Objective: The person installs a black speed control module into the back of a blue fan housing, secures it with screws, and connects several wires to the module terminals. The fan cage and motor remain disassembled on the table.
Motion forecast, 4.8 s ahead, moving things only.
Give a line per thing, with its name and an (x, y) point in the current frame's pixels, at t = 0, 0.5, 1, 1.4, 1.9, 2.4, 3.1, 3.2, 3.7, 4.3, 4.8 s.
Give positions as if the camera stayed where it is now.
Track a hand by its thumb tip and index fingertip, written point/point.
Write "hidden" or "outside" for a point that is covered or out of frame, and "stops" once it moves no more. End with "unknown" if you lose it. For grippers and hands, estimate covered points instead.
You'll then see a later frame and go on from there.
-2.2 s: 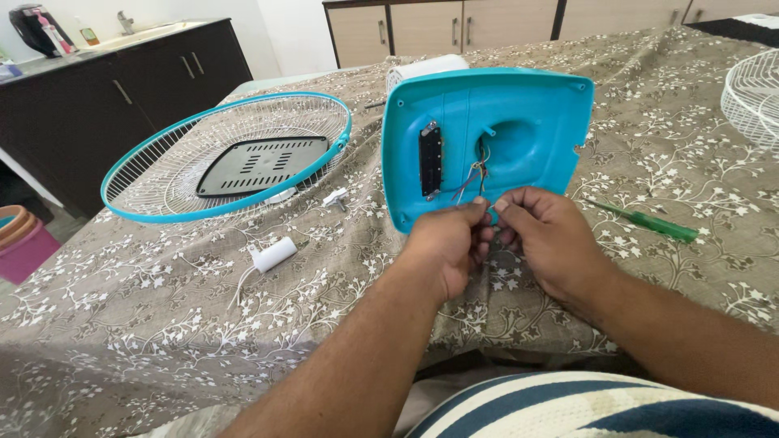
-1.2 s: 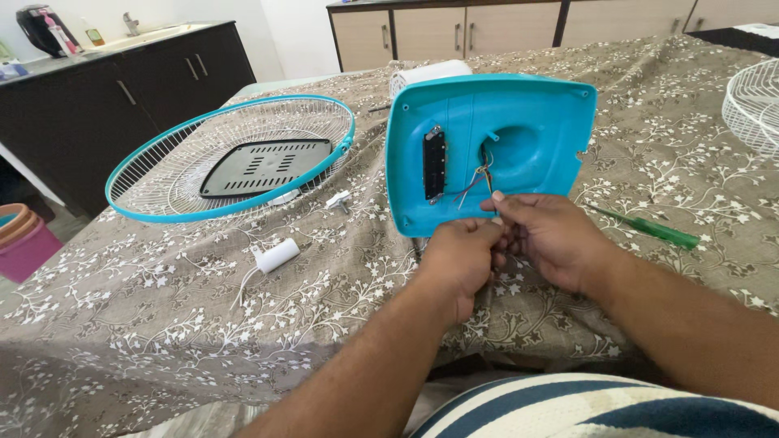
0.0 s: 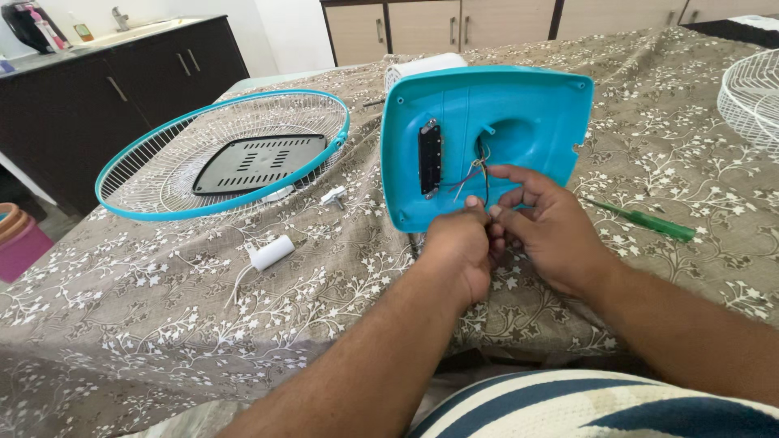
left hand: (481, 198)/(496, 210) (484, 200)/(491, 211) (491, 202)/(498, 219) (497, 205)/(493, 213) (494, 195)/(495, 204) (495, 196)/(506, 204) (497, 197)/(505, 210) (500, 198)/(508, 209) (471, 183)/(508, 208) (502, 190)/(511, 199) (522, 196)/(521, 203)
right hand: (496, 213)/(489, 178) (498, 208)/(491, 200) (496, 207)/(486, 199) (497, 210)/(488, 204) (505, 201)/(503, 181) (529, 174)/(513, 180) (512, 190)/(499, 195) (512, 191)/(500, 197) (515, 193)/(503, 196) (522, 187)/(511, 194) (529, 176)/(517, 190)

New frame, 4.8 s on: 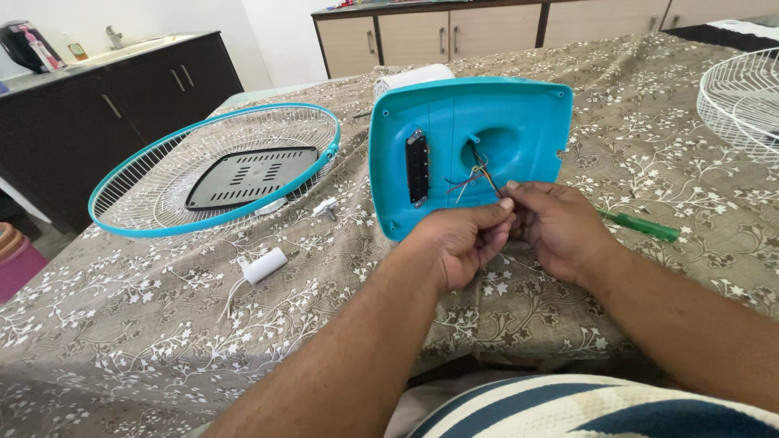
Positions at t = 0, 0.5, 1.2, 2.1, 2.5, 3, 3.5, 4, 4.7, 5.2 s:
left hand: (507, 203)/(507, 210) (509, 202)/(514, 210) (513, 211)/(503, 219) (503, 210)/(490, 207) (493, 208)/(493, 213) (484, 198)/(486, 214) (495, 204)/(494, 207) (491, 200)/(478, 187) (485, 194)/(479, 196) (471, 192)/(476, 202)
right hand: (512, 184)/(502, 197) (496, 182)/(492, 198) (494, 181)/(488, 197) (502, 180)/(496, 197) (500, 181)/(494, 197) (504, 204)/(492, 172) (497, 210)/(488, 201) (499, 198)/(496, 190) (496, 204)/(489, 186) (485, 195)/(478, 184)

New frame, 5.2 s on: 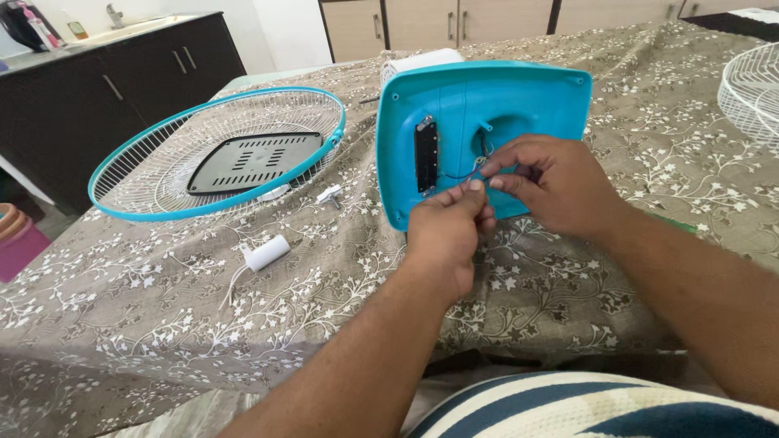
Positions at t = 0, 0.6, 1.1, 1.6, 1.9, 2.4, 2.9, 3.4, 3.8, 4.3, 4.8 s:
bundle of multicolored fan wires: (478, 164) (456, 176) (440, 171) stops
left hand: (481, 181)/(485, 191) (394, 192)/(353, 171) (409, 207)/(372, 174) stops
right hand: (495, 184)/(489, 173) (469, 184)/(465, 172) (448, 172)/(447, 169) (447, 177)/(449, 168) (448, 171)/(453, 166) (442, 177)/(450, 173) (441, 174)/(451, 173) (437, 174)/(446, 170) (441, 175)/(448, 165) (444, 171)/(450, 160) (445, 169)/(454, 161)

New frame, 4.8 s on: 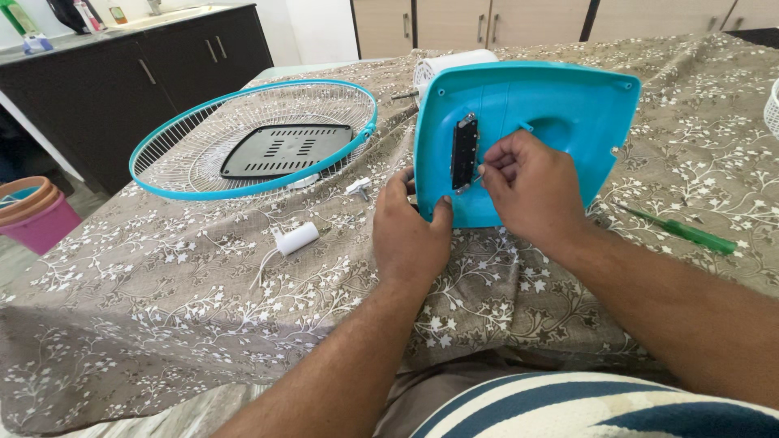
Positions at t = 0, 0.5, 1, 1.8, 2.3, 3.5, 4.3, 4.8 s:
bundle of multicolored fan wires: (477, 175) (475, 175) (474, 173) (473, 174) (472, 177) (506, 161) (504, 150) (505, 153)
right hand: (483, 168)/(492, 160) (482, 171)/(486, 162) (475, 174)/(475, 166) (473, 177)/(474, 170) (476, 177)/(479, 174) (525, 164)/(521, 176) (515, 157)/(506, 162) (498, 173)/(493, 162)

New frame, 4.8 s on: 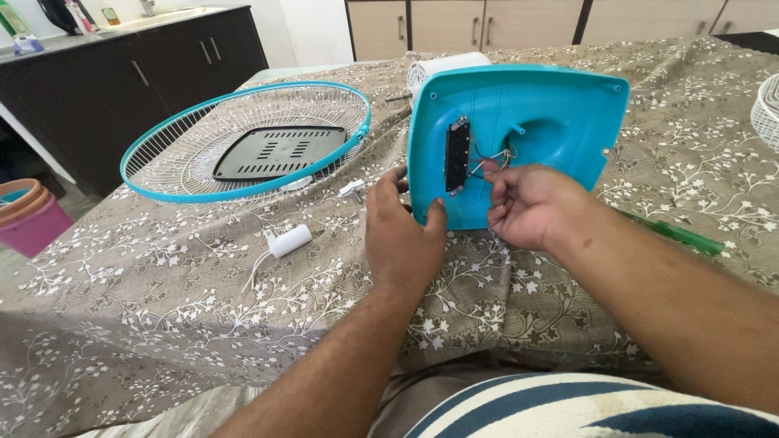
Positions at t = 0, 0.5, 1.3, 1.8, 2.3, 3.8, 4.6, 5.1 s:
bundle of multicolored fan wires: (499, 157) (498, 152) (486, 168) (492, 167) (490, 167) (473, 167) stops
right hand: (492, 177)/(486, 166) (485, 161)/(486, 163) (477, 184)/(478, 161) (481, 176)/(481, 165) (479, 174)/(480, 167) (476, 170)/(482, 163) stops

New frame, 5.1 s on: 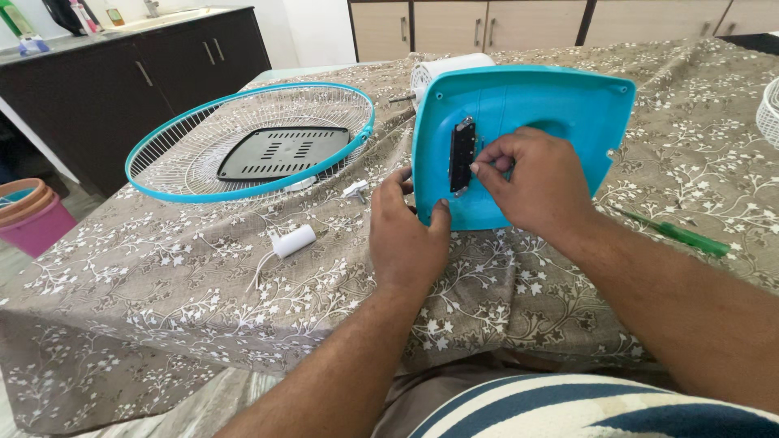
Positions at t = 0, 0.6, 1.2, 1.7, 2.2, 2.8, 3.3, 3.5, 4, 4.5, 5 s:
bundle of multicolored fan wires: (475, 167) (475, 166) (477, 162) (487, 161) (488, 159) (488, 162) (488, 157) (498, 161) (498, 161) (508, 160) (496, 164)
right hand: (477, 171)/(485, 163) (477, 169)/(481, 162) (477, 166)/(481, 156) (474, 170)/(471, 163) (472, 171)/(468, 159) (474, 166)/(479, 166) (476, 168)/(480, 156) (498, 161)/(505, 152) (528, 182)/(530, 164) (519, 163)/(526, 152) (512, 173)/(509, 159)

